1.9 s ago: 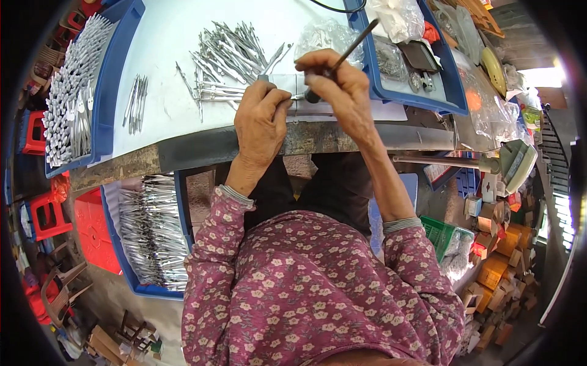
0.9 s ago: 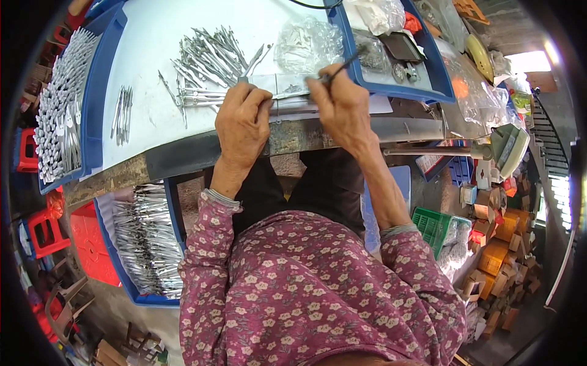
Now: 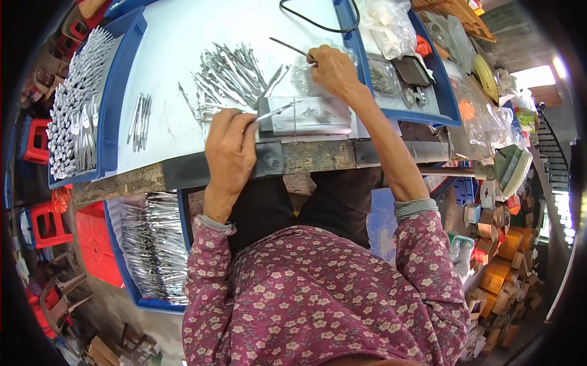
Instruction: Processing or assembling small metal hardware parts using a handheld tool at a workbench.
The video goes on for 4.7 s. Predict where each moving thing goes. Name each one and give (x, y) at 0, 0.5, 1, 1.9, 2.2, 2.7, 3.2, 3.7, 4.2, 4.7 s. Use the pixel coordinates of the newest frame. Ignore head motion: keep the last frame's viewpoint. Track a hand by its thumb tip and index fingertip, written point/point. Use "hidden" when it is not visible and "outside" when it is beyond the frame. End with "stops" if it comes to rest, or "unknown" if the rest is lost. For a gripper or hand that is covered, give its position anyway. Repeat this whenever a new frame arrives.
dark-handled metal hand tool: (303, 53) (310, 53) (332, 45) (334, 88) (322, 101) (331, 118) (347, 110) (334, 111) (331, 119) (311, 150)
slim silver metal piece: (271, 113) (166, 118) (142, 115) hidden hidden hidden hidden hidden hidden hidden
slim silver metal piece: (188, 102) (188, 102) (188, 102) (172, 101) (201, 98) (265, 120) (295, 142) (295, 145) (276, 132) (287, 133)
small white plastic insert: hidden hidden hidden (309, 94) (296, 108) (312, 117) (328, 113) (313, 118) (294, 141) (291, 132)
left hand: (251, 124)/(250, 118) (163, 132)/(161, 131) (156, 123)/(154, 114) (172, 107)/(164, 95) (201, 97)/(205, 91) (261, 122)/(254, 114) (276, 156)/(273, 148) (290, 159)/(289, 153) (282, 145)/(284, 133) (285, 141)/(288, 134)
right hand: (317, 66)/(314, 62) (317, 64)/(319, 61) (322, 58)/(325, 57) (309, 104)/(308, 95) (299, 116)/(296, 108) (313, 120)/(307, 118) (325, 117)/(323, 117) (310, 127)/(310, 127) (302, 142)/(303, 125) (303, 150)/(301, 133)

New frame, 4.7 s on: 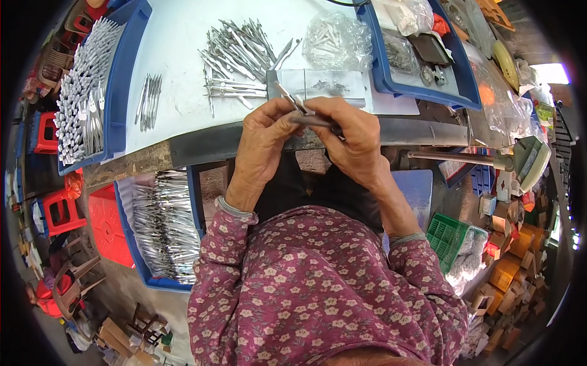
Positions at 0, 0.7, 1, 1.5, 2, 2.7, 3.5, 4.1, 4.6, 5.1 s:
dark-handled metal hand tool: (321, 123) (312, 140) (311, 140) (333, 92) (356, 57) (378, 69) (415, 90) (338, 20) (326, 27) (346, 15)
slim silver metal piece: (295, 104) (299, 111) (294, 112) (308, 90) (315, 92) (317, 92) (337, 91) (226, 97) (168, 94) (158, 106)
left hand: (294, 114)/(297, 107) (298, 120)/(299, 114) (296, 117)/(298, 112) (301, 92)/(300, 87) (305, 96)/(303, 93) (303, 95)/(302, 91) (321, 95)/(323, 87) (220, 104)/(218, 99) (168, 108)/(164, 108) (210, 97)/(209, 85)
right hand: (314, 123)/(310, 104) (317, 132)/(308, 112) (319, 132)/(304, 111) (347, 93)/(334, 85) (330, 76)/(327, 61) (353, 72)/(362, 68) (391, 82)/(389, 82) (341, 29)/(340, 27) (336, 32)/(336, 28) (338, 28)/(337, 20)

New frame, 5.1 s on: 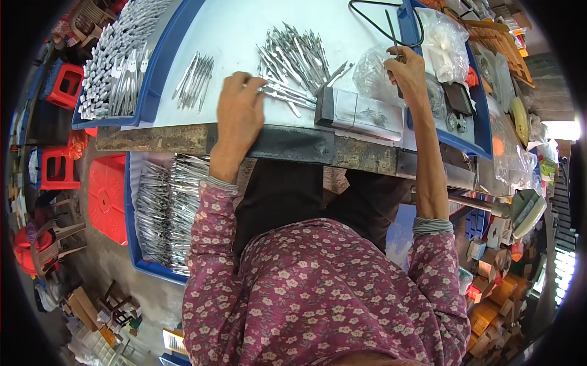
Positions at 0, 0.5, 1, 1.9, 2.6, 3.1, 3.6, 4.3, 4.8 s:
dark-handled metal hand tool: (397, 52) (394, 71) (401, 81) (396, 102) (372, 119) (364, 128) (400, 103) (434, 119) (414, 110)
slim silver metal piece: hidden hidden hidden (334, 108) (351, 122) (348, 116) (363, 115) stops
small white plastic insert: hidden (376, 78) (379, 92) (359, 97) (349, 116) hidden hidden hidden hidden
left hand: (260, 94)/(263, 82) (285, 93)/(288, 86) (282, 91)/(286, 85) (323, 101)/(332, 99) (340, 116)/(344, 113) (340, 112)/(339, 107) (343, 115)/(343, 110) stops
right hand: (389, 62)/(387, 54) (378, 83)/(372, 72) (383, 92)/(377, 81) (362, 112)/(363, 102) (352, 127)/(355, 116) (363, 134)/(357, 118) (383, 112)/(380, 100) (397, 102)/(408, 95) (411, 108)/(419, 108)

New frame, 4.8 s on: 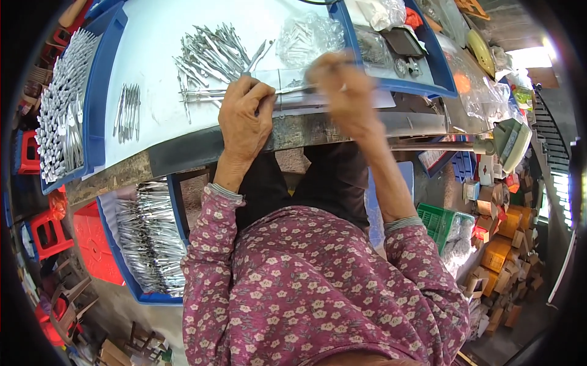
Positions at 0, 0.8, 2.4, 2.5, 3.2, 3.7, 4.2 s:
dark-handled metal hand tool: (338, 66) (313, 19) (308, 52) (310, 52) (332, 68) (334, 81) (311, 109)
slim silver metal piece: (286, 91) (296, 85) (145, 108) stops
slim silver metal piece: hidden hidden hidden hidden (247, 87) (275, 104) (283, 106)
small white plastic insert: hidden hidden (286, 63) (286, 63) (295, 80) (302, 95) (291, 105)
left hand: (273, 95)/(271, 95) (280, 96)/(278, 91) (210, 94)/(210, 88) (209, 94)/(209, 88) (241, 86)/(253, 85) (269, 104)/(276, 100) (277, 110)/(283, 104)
right hand: (333, 65)/(343, 62) (319, 34)/(316, 28) (287, 73)/(286, 64) (288, 73)/(287, 65) (301, 83)/(294, 71) (301, 103)/(297, 93) (296, 120)/(294, 97)

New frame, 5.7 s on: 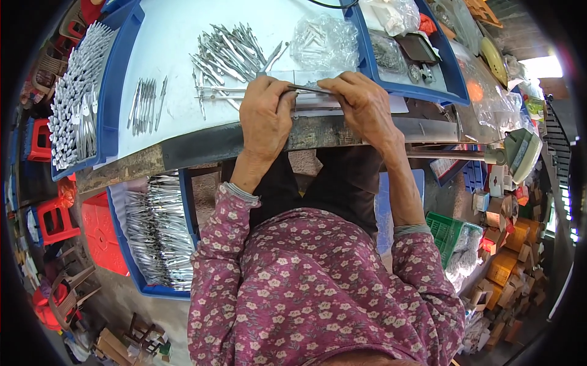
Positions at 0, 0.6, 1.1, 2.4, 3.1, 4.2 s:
dark-handled metal hand tool: (326, 91) (345, 65) (346, 66) (326, 26) (305, 40) (319, 20)
slim silver metal piece: (303, 91) (302, 94) (304, 94) (296, 90) (138, 107) hidden
left hand: (292, 95)/(291, 89) (291, 98)/(291, 94) (292, 97)/(292, 95) (279, 98)/(277, 92) (153, 114)/(151, 112) (220, 98)/(220, 90)
right hand: (339, 95)/(326, 84) (317, 81)/(323, 66) (318, 78)/(329, 73) (332, 41)/(328, 36) (318, 47)/(315, 41) (312, 32)/(317, 31)

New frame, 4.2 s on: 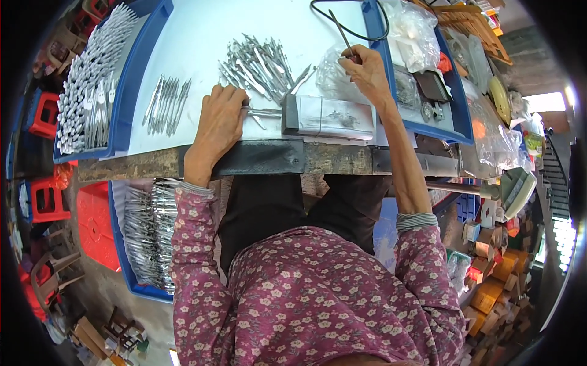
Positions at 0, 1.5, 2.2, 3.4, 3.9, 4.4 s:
dark-handled metal hand tool: (349, 48) (359, 83) (358, 107) (339, 129) (325, 142) (317, 137)
slim silver metal piece: (257, 112) (303, 105) (321, 116) (323, 136) (313, 130) (307, 127)
small white plastic insert: hidden (341, 90) (339, 112) (331, 132) hidden hidden
left hand: (244, 111)/(245, 103) (300, 116)/(308, 111) (315, 123)/(325, 120) (320, 135)/(324, 135) (314, 138)/(319, 135) (308, 128)/(306, 123)
right hand: (341, 59)/(345, 59) (340, 96)/(338, 81) (335, 121)/(335, 112) (328, 141)/(331, 127) (328, 151)/(324, 132) (329, 142)/(319, 128)

